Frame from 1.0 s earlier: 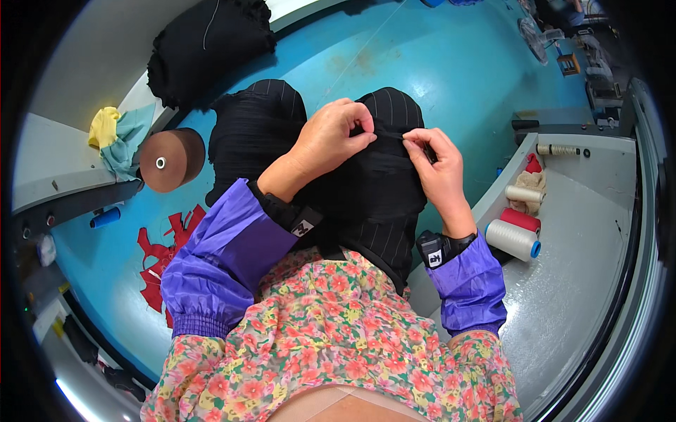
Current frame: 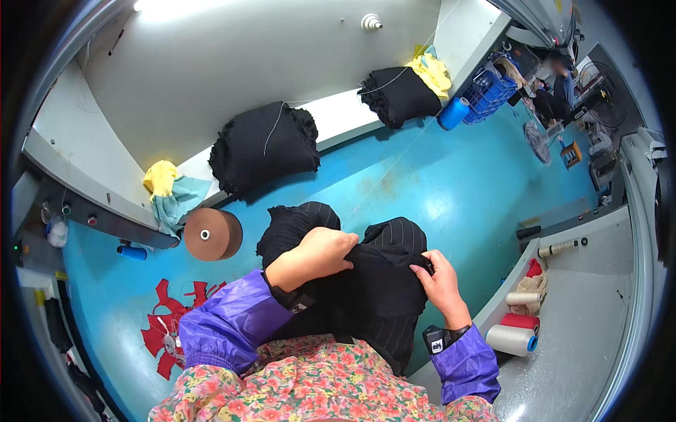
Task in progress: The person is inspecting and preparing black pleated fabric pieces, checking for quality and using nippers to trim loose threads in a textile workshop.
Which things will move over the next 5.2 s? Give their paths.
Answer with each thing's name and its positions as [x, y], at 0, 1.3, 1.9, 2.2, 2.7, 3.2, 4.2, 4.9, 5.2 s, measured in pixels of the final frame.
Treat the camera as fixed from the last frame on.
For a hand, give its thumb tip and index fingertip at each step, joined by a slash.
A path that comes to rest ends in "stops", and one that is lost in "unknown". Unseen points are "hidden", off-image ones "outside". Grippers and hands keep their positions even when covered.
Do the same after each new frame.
black pleated fabric: [354, 276] [354, 255] [347, 247] stops
black thread nippers: [428, 266] hidden [364, 288] [338, 265] [339, 270] [333, 267] [327, 269] [309, 278] [309, 278]
left hand: [349, 269]/[349, 246] [295, 219]/[291, 207] [357, 312]/[362, 298] [341, 292]/[338, 294] [343, 294]/[340, 292] [340, 292]/[336, 290] [337, 293]/[334, 294] [325, 294]/[326, 300] [325, 294]/[328, 297]
right hand: [413, 268]/[423, 259] [443, 235]/[445, 229] [344, 286]/[331, 291] [471, 390]/[460, 391] outside outside outside unknown

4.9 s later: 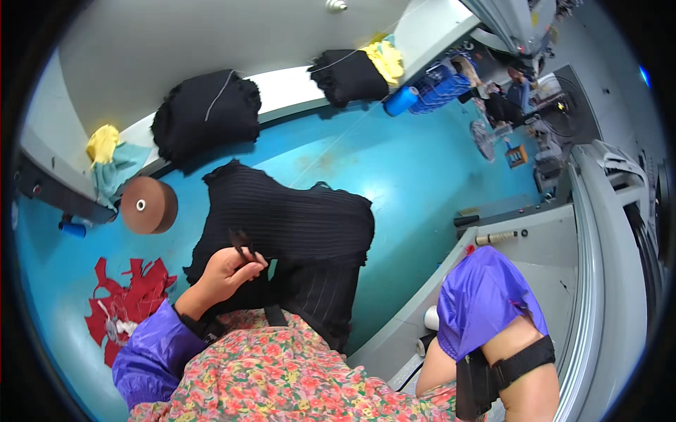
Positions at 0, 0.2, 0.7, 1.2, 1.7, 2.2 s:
black thread nippers: [242, 247] [242, 247] [244, 246] [249, 244] [255, 242] [256, 240]

